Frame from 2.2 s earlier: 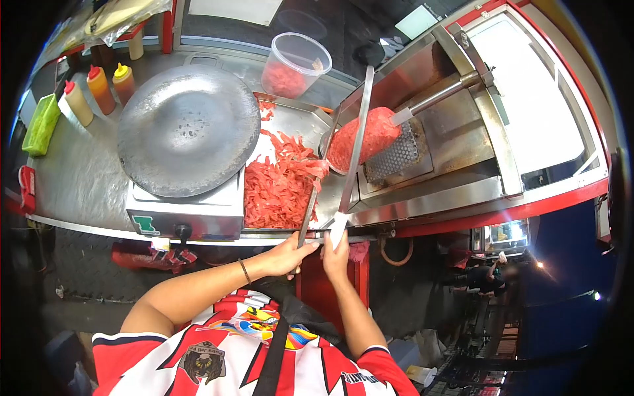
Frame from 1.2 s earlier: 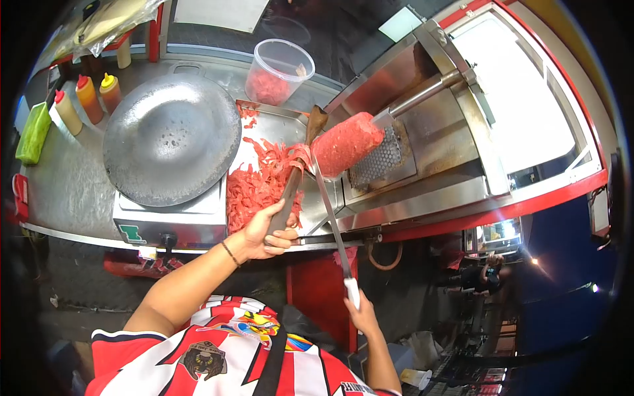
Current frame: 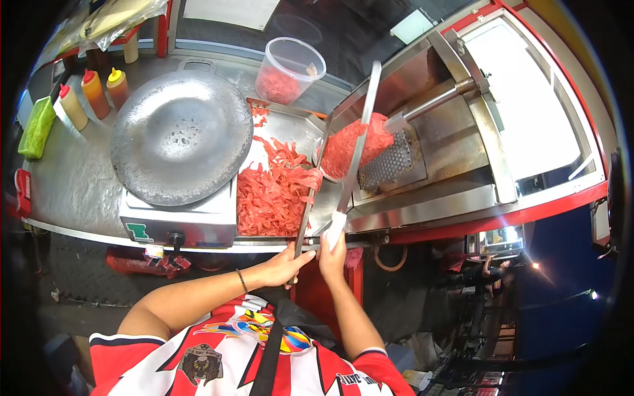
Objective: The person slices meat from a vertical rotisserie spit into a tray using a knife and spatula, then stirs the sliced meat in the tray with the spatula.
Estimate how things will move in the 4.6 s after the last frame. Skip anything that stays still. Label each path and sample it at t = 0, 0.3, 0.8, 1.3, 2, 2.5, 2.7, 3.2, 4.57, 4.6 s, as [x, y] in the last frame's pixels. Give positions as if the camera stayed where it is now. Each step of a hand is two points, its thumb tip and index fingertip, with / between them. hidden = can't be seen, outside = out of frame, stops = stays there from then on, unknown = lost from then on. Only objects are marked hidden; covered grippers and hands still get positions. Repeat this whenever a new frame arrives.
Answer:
long knife with white handle: [357, 158] [342, 183] [330, 166] [353, 229] [361, 221] [358, 236] [359, 236] [368, 240] [330, 197] [331, 194]
long wooden spatula: [310, 200] [313, 195] [315, 187] [305, 182] [299, 183] [295, 182] [296, 183] [295, 188] [315, 184] [315, 185]
left hand: [313, 253]/[306, 249] [319, 242]/[313, 236] [320, 220]/[314, 234] [292, 200]/[293, 225] [283, 204]/[282, 226] [279, 203]/[276, 226] [280, 206]/[278, 228] [283, 226]/[277, 246] [320, 215]/[311, 233] [319, 215]/[311, 233]
right hand: [323, 233]/[328, 230] [319, 253]/[324, 246] [326, 238]/[334, 238] [372, 302]/[380, 297] [379, 299]/[387, 297] [383, 309]/[392, 305] [385, 304]/[393, 300] [393, 315]/[396, 313] [327, 265]/[333, 261] [328, 266]/[335, 264]

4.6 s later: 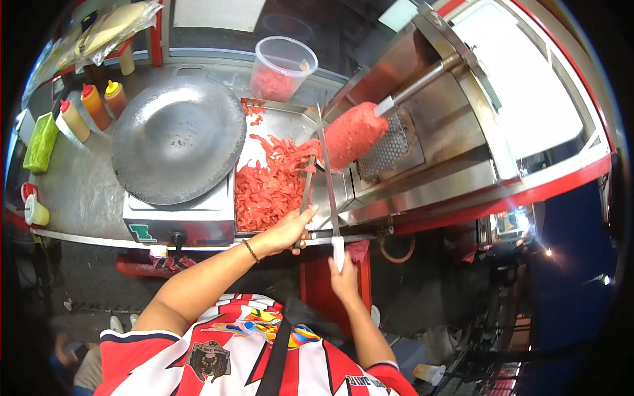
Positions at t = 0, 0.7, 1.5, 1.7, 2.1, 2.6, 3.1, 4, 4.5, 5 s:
long knife with white handle: [330, 186] [369, 190] [333, 173] [330, 153] [350, 221] [357, 108] [331, 167] [363, 223] [366, 226] [360, 151]
long wooden spatula: [309, 176] [299, 186] [310, 182] [310, 184] [305, 171] [305, 194] [308, 180] [297, 177] [291, 179] [301, 191]
left hand: [315, 206]/[309, 224] [296, 228]/[290, 244] [318, 225]/[314, 233] [317, 217]/[313, 233] [299, 198]/[303, 221] [308, 246]/[300, 255] [312, 222]/[309, 236] [285, 202]/[287, 225] [277, 208]/[277, 231] [301, 237]/[294, 247]
right hand: [331, 259]/[338, 257] [370, 280]/[374, 275] [319, 245]/[327, 239] [326, 229]/[333, 228] [368, 292]/[376, 292] [334, 192]/[341, 192] [323, 240]/[330, 234] [390, 292]/[398, 286] [400, 296]/[408, 293] [348, 242]/[350, 242]

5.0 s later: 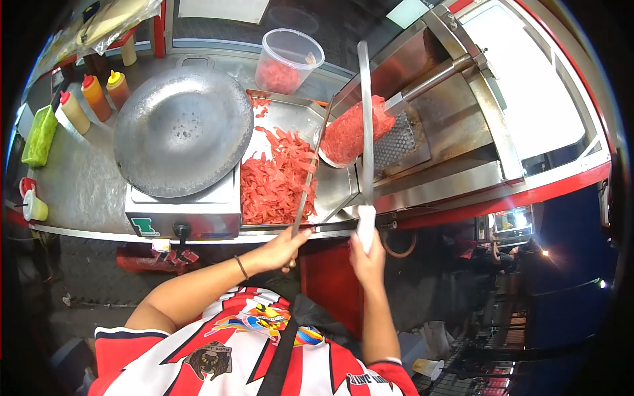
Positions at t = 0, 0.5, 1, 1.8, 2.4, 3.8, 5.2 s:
long knife with white handle: [369, 147] [351, 128] [335, 170] [375, 224] [367, 118] [358, 144] [351, 208]
long wooden spatula: [308, 184] [315, 181] [315, 171] [294, 177] [311, 190] [306, 177] [308, 165]
left hand: [309, 231]/[301, 241] [320, 234]/[313, 230] [314, 198]/[316, 220] [281, 196]/[281, 220] [315, 242]/[309, 241] [300, 225]/[296, 241] [296, 187]/[300, 210]
right hand: [355, 236]/[357, 236] [329, 209]/[335, 208] [338, 242]/[345, 238] [403, 290]/[410, 285] [345, 200]/[350, 201] [338, 229]/[342, 230] [366, 282]/[371, 276]

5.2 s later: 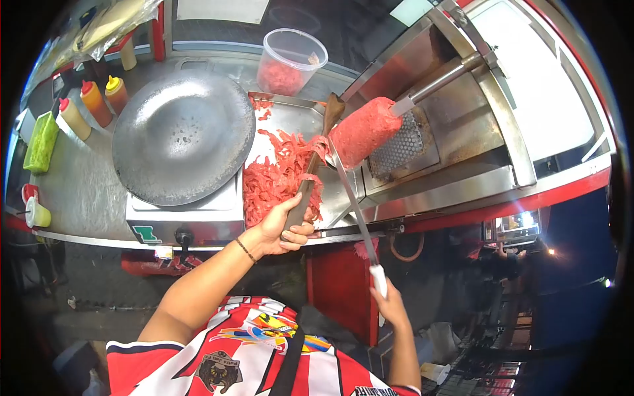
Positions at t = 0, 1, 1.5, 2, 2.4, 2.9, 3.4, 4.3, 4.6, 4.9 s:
long knife with white handle: [358, 213] [378, 125] [363, 126] [345, 182] [350, 210] [370, 226] [375, 205] [350, 206] [366, 223] [376, 227]
long wooden spatula: [312, 170] [316, 190] [317, 190] [319, 182] [313, 170] [304, 172] [299, 181] [315, 176] [311, 174] [302, 179]
left hand: [301, 192]/[305, 217] [318, 246]/[312, 254] [322, 244]/[316, 245] [322, 223]/[319, 234] [301, 199]/[306, 223] [288, 198]/[288, 223] [286, 218]/[284, 241] [309, 205]/[311, 228] [294, 200]/[298, 226] [286, 208]/[288, 232]
right hand: [373, 288]/[378, 282] [353, 210]/[358, 209] [338, 211]/[344, 209] [334, 253]/[341, 249] [361, 283]/[369, 278] [396, 299]/[404, 292] [391, 296]/[394, 292] [357, 279]/[365, 274] [390, 294]/[397, 289] [404, 300]/[412, 297]

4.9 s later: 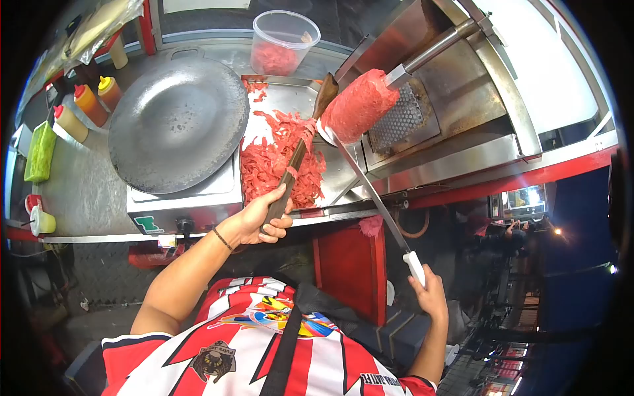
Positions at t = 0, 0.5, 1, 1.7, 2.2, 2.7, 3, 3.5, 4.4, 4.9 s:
long knife with white handle: [378, 203] [358, 180] [371, 210] [370, 212] [371, 207] [386, 185] [376, 92] [361, 99] [344, 170] [359, 199]
long wooden spatula: [298, 156] [296, 164] [303, 159] [297, 160] [294, 165] [289, 171] [301, 178] [302, 173] [308, 154] [308, 146]
left hand: [284, 186]/[287, 211] [292, 202]/[287, 223] [302, 197]/[291, 219] [292, 204]/[282, 220] [285, 219]/[275, 236] [276, 234]/[273, 243] [299, 245]/[290, 251] [304, 237]/[293, 239] [316, 195]/[311, 209] [299, 185]/[300, 204]
right hand: [410, 278]/[418, 275] [377, 259]/[384, 259] [392, 285]/[400, 282] [393, 288]/[401, 287] [394, 284]/[402, 284] [399, 281]/[401, 277] [350, 175]/[353, 180] [333, 184]/[339, 182] [347, 246]/[354, 244] [377, 277]/[385, 274]

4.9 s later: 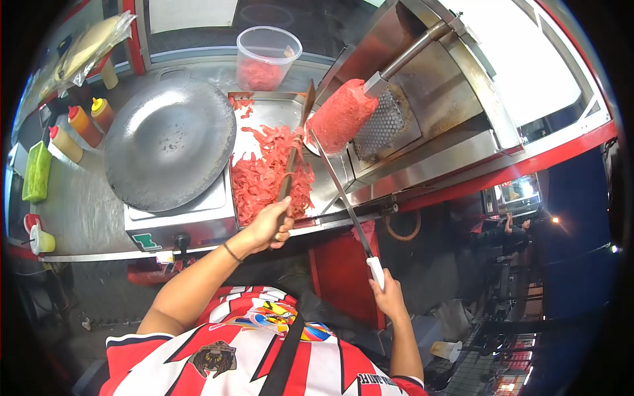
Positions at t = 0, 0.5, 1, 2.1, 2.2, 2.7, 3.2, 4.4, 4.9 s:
long knife with white handle: [348, 206] [342, 195] [354, 206] [346, 223] [348, 226] [350, 225] [349, 214] [291, 223] [303, 271]
long wooden spatula: [293, 158] [292, 166] [293, 166] [279, 133] [268, 136] [296, 118] [296, 181] [221, 178] [212, 160]
pile of sliced red meat: [268, 178] [268, 178] [268, 178] [282, 186] [288, 187] [300, 187] [307, 191] [282, 193] [278, 192]
left hand: [287, 196]/[289, 214] [294, 207]/[286, 224] [294, 205]/[286, 222] [235, 142]/[242, 118] [226, 135]/[231, 117] [264, 70]/[244, 61] [262, 207]/[245, 196] [141, 205]/[147, 176] [107, 163]/[122, 133]
right hand: [371, 280]/[379, 278] [362, 268]/[369, 266] [385, 280]/[391, 276] [370, 296]/[373, 296] [367, 298]/[371, 298] [373, 295]/[376, 294] [381, 281]/[384, 280] [303, 289]/[311, 275] [316, 334]/[324, 322]

